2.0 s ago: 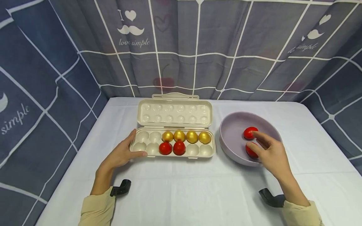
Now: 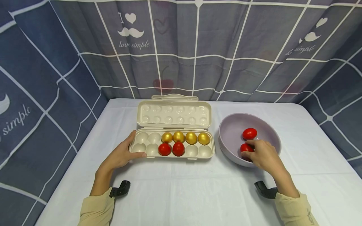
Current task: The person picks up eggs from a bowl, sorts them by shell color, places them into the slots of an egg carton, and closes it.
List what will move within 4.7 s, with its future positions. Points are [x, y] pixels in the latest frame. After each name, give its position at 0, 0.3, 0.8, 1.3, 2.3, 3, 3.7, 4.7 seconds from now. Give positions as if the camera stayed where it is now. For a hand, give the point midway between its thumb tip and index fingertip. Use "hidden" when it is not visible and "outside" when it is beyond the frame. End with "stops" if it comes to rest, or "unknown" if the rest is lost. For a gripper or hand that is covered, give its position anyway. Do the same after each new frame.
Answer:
red egg: [247, 149] [247, 149] [248, 147] [254, 142] [220, 148] [203, 151] [194, 148] [191, 149]
right hand: [244, 150] [245, 147] [246, 146] [254, 140] [219, 149] [200, 153] [191, 150] [189, 150]

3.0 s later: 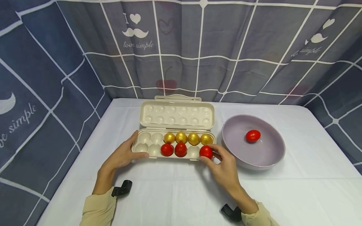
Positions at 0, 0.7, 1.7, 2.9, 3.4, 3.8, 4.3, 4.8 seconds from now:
red egg: [206, 153] [197, 149] [194, 150] stops
right hand: [202, 154] [194, 151] [192, 151] [196, 150] [206, 147] [220, 141] [229, 138] [237, 135]

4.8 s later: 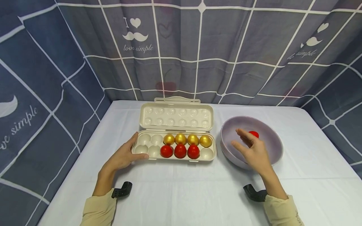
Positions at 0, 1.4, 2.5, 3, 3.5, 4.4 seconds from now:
red egg: [252, 137] [251, 138] [240, 140] [236, 142] stops
right hand: [235, 136] [250, 134] [240, 140] [238, 144] stops

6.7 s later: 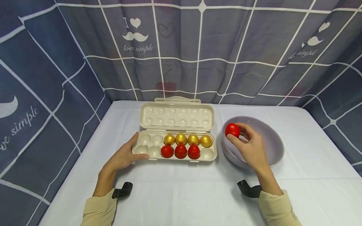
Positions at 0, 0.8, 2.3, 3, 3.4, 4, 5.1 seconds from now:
red egg: [232, 131] [216, 142] [207, 151] stops
right hand: [230, 130] [213, 142] [203, 152] [204, 152] [205, 140] [208, 114] [208, 107]

